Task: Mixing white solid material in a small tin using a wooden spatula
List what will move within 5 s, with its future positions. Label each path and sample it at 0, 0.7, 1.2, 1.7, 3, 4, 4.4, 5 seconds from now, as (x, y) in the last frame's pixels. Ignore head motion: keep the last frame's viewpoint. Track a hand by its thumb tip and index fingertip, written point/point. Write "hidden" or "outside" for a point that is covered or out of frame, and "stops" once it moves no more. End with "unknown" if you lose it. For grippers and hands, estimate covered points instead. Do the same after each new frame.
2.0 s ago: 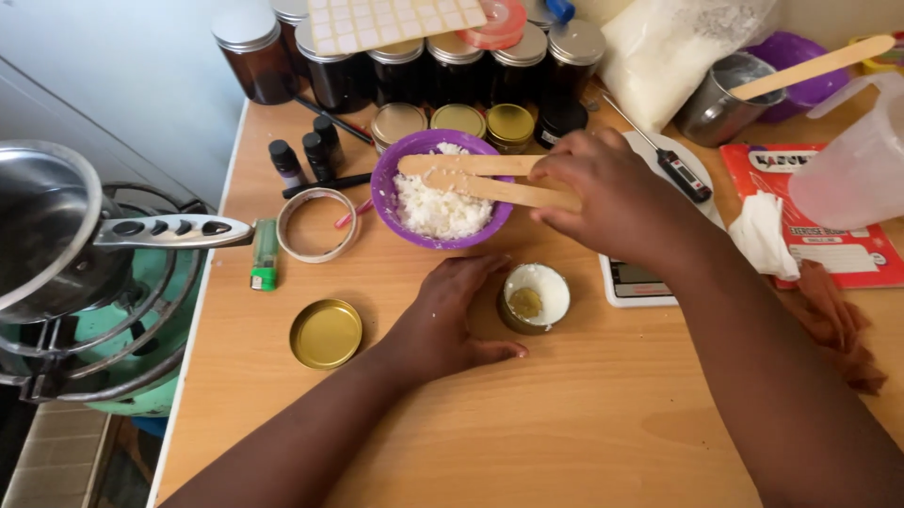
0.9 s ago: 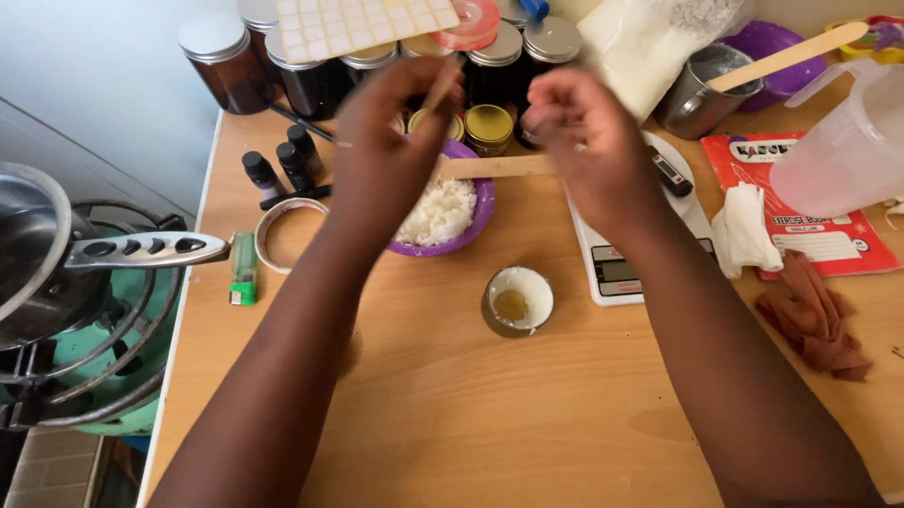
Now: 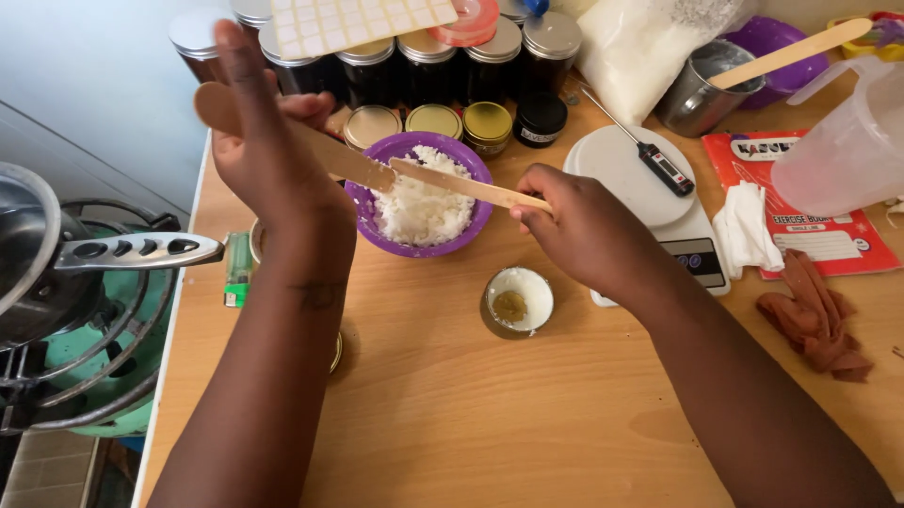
wooden spatula: (297, 138) (319, 136) (318, 134) (318, 127) (368, 126) (366, 135) (345, 143) (358, 143)
wooden spatula: (473, 189) (439, 165) (434, 180) (453, 168) (457, 165) (442, 166) (440, 176) (425, 172)
left hand: (225, 39)/(268, 81) (273, 54)/(348, 117) (237, 69)/(306, 120) (260, 52)/(308, 115) (331, 6)/(358, 82) (332, 47)/(335, 95) (262, 68)/(302, 129) (286, 65)/(320, 110)
right hand: (517, 210)/(524, 216) (495, 227)/(474, 169) (499, 252)/(458, 188) (510, 232)/(483, 172) (512, 236)/(486, 167) (489, 254)/(473, 178) (481, 273)/(460, 198) (477, 285)/(455, 193)

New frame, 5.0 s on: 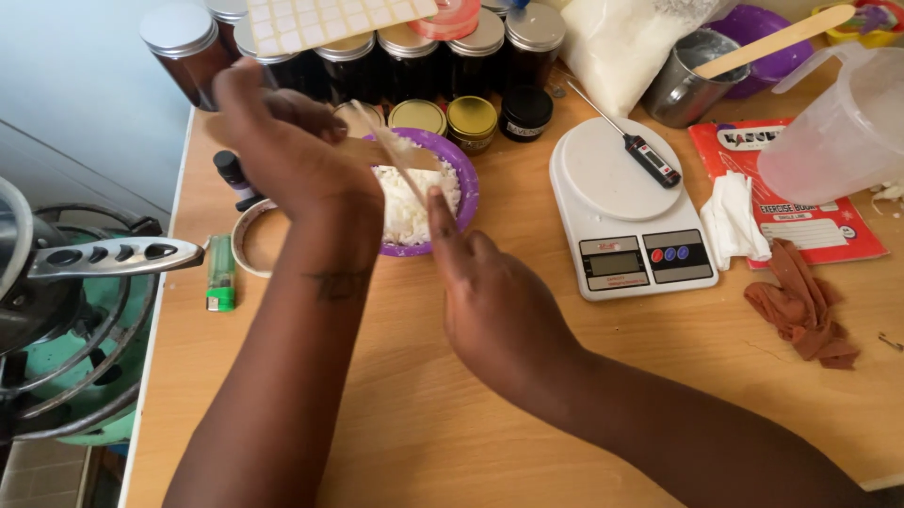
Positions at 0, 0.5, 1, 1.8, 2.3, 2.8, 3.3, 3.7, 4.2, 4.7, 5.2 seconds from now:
wooden spatula: (332, 144) (308, 143) (295, 131) (267, 104) (364, 142) (312, 129) (318, 164) (332, 188) (373, 181) (383, 188) (345, 171)
wooden spatula: (405, 172) (440, 177) (439, 192) (444, 175) (449, 185) (448, 172) (460, 180) (459, 187) (449, 182) (441, 190) (472, 186)
left hand: (252, 65)/(291, 110) (218, 66)/(247, 115) (196, 48)/(234, 87) (71, 2)/(184, 42) (324, 35)/(394, 127) (121, 40)/(260, 110) (226, 135)/(295, 112) (307, 262)/(324, 238) (367, 231)/(368, 233) (355, 233)/(357, 237) (319, 224)/(312, 235)
right hand: (462, 285)/(436, 192) (474, 269)/(453, 193) (482, 262)/(459, 195) (504, 211)/(465, 180) (487, 245)/(457, 167) (488, 196)/(460, 179) (481, 196)/(462, 190) (476, 213)/(458, 201) (471, 215)/(457, 209) (478, 219)/(459, 221) (521, 213)/(541, 250)

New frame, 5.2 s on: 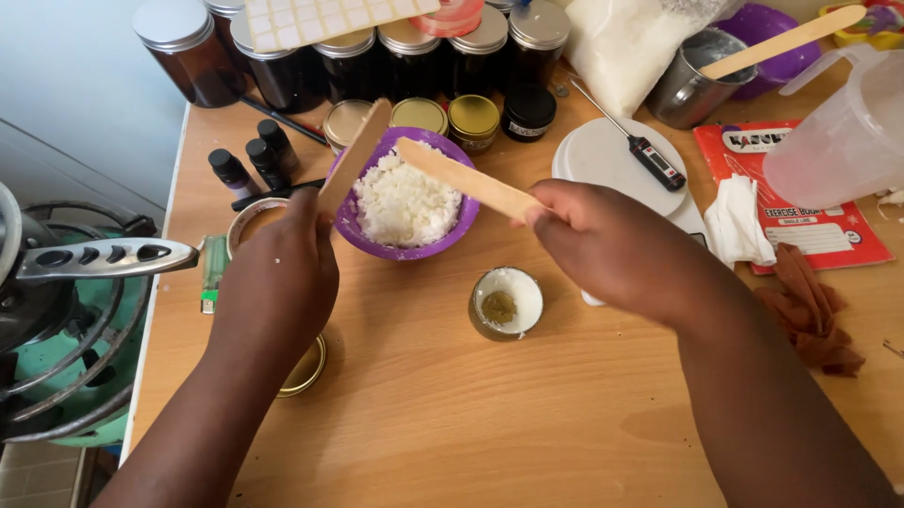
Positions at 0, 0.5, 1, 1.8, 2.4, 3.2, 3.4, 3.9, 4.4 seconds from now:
wooden spatula: (347, 169) (429, 207) (382, 191) (413, 200) (358, 173) (397, 179) (353, 172) (410, 186) (346, 158)
wooden spatula: (477, 185) (456, 192) (467, 202) (466, 188) (454, 186) (462, 174) (461, 182) (473, 195) (477, 191)
left hand: (321, 223)/(314, 234) (387, 272)/(386, 261) (343, 254)/(348, 253) (373, 275)/(377, 220) (333, 238)/(327, 191) (359, 263)/(366, 193) (316, 245)/(325, 178) (372, 255)/(376, 193) (322, 225)/(320, 184)
right hand: (527, 213)/(548, 252) (494, 229)/(498, 218) (509, 234)/(498, 199) (495, 224)/(503, 212) (500, 227)/(501, 209) (499, 211)/(507, 193) (502, 216)/(527, 245) (504, 208)/(555, 240) (521, 230)/(526, 220)

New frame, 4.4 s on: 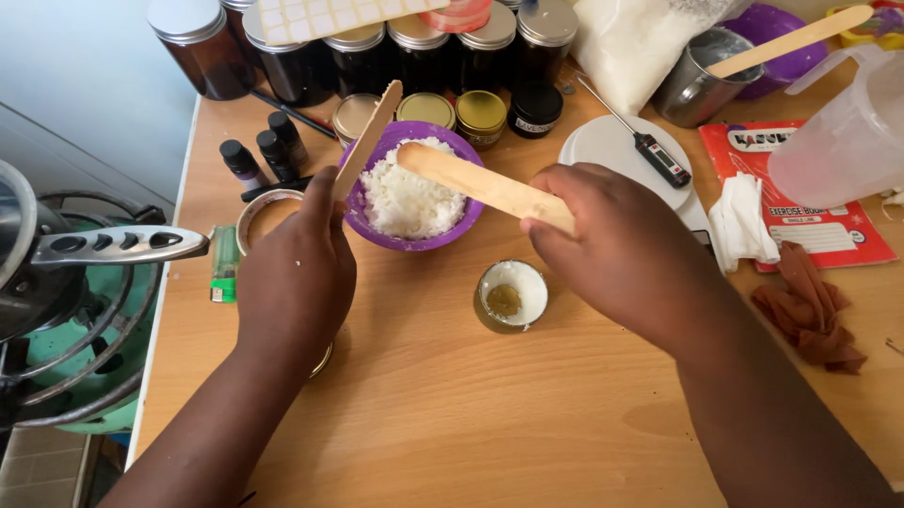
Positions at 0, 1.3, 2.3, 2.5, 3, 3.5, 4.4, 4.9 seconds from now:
wooden spatula: (359, 152) (373, 166) (386, 198) (378, 191) (341, 173) (366, 209) (337, 195) (326, 180)
wooden spatula: (487, 186) (464, 164) (482, 164) (450, 189) (468, 173) (426, 177) (444, 174) (468, 169)
left hand: (334, 218)/(332, 178) (354, 220)/(370, 224) (367, 225)/(370, 259) (359, 218)/(360, 252) (324, 215)/(288, 257) (358, 241)/(319, 273) (334, 228)/(307, 234) (323, 219)/(294, 256)
right hand: (530, 225)/(535, 215) (562, 218)/(532, 218) (507, 178)/(542, 228) (479, 203)/(542, 246) (498, 186)/(547, 239) (477, 209)/(518, 252) (490, 192)/(538, 234) (506, 164)/(497, 213)

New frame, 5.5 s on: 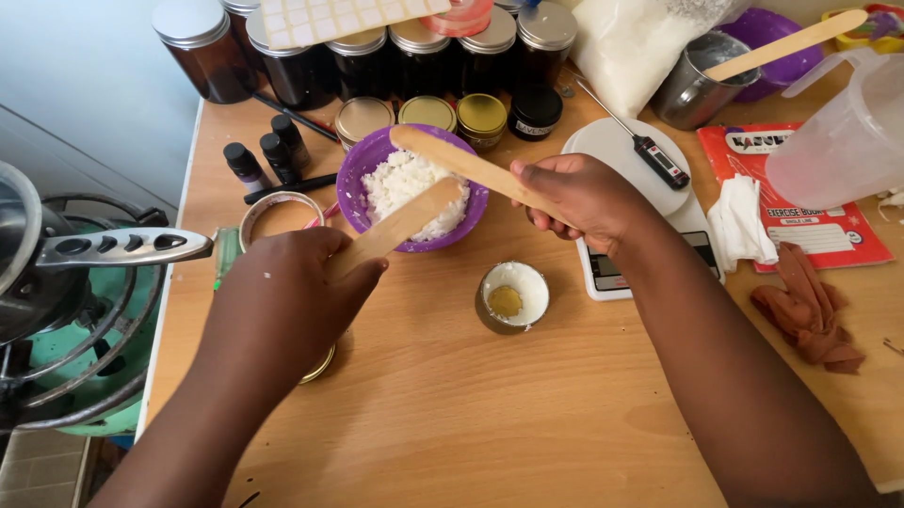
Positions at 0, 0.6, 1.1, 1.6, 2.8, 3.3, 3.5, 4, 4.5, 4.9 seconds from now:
wooden spatula: (390, 231) (357, 202) (355, 199) (356, 196) (326, 122) (347, 130) (366, 153) (462, 181) (647, 159) (611, 189)
wooden spatula: (484, 174) (507, 195) (480, 153) (498, 162) (470, 178) (448, 178) stops
left hand: (379, 265)/(349, 276) (357, 216)/(316, 269) (312, 232)/(308, 255) (291, 231)/(315, 229) (337, 188)/(329, 231) (334, 184)/(350, 239) (338, 191)/(370, 229) (436, 265)/(408, 202) (491, 315)/(469, 277) (537, 352)/(477, 260)
right hand: (515, 162)/(516, 204) (532, 178)/(552, 220) (525, 161)/(527, 184) (530, 161)/(530, 183) (524, 206)/(517, 176) (491, 206)/(476, 160) (494, 196)/(486, 130) (474, 234)/(428, 229) (629, 172)/(648, 176) (625, 180)/(632, 178)

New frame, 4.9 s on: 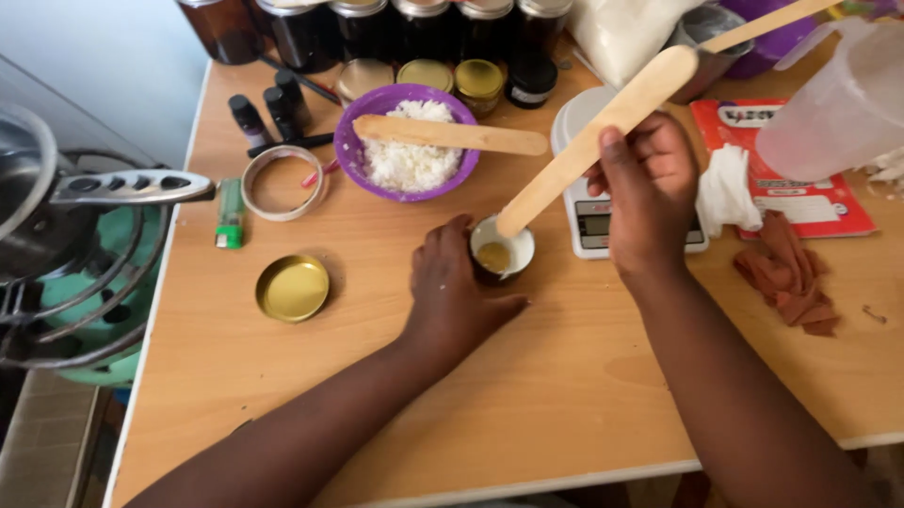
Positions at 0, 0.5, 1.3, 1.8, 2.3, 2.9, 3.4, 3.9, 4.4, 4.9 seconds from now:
wooden spatula: (596, 141) (580, 176) (576, 201) (591, 142) (587, 129) (574, 175) (543, 174) (569, 156) (573, 178) (548, 180)
left hand: (523, 302)/(469, 215) (512, 295)/(496, 198) (522, 292)/(498, 210) (519, 293)/(511, 210) (523, 280)/(505, 213) (523, 283)/(508, 212) (523, 285)/(507, 214) (524, 284)/(498, 195) (520, 275)/(505, 203) (518, 281)/(505, 204)
right hand: (610, 130)/(617, 130) (613, 139)/(597, 145) (630, 142)/(601, 141) (671, 16)/(616, 103) outside/(637, 98) (660, 119)/(603, 212) (599, 99)/(568, 176) (639, 84)/(602, 97) (616, 168)/(595, 167) (583, 167)/(559, 179)

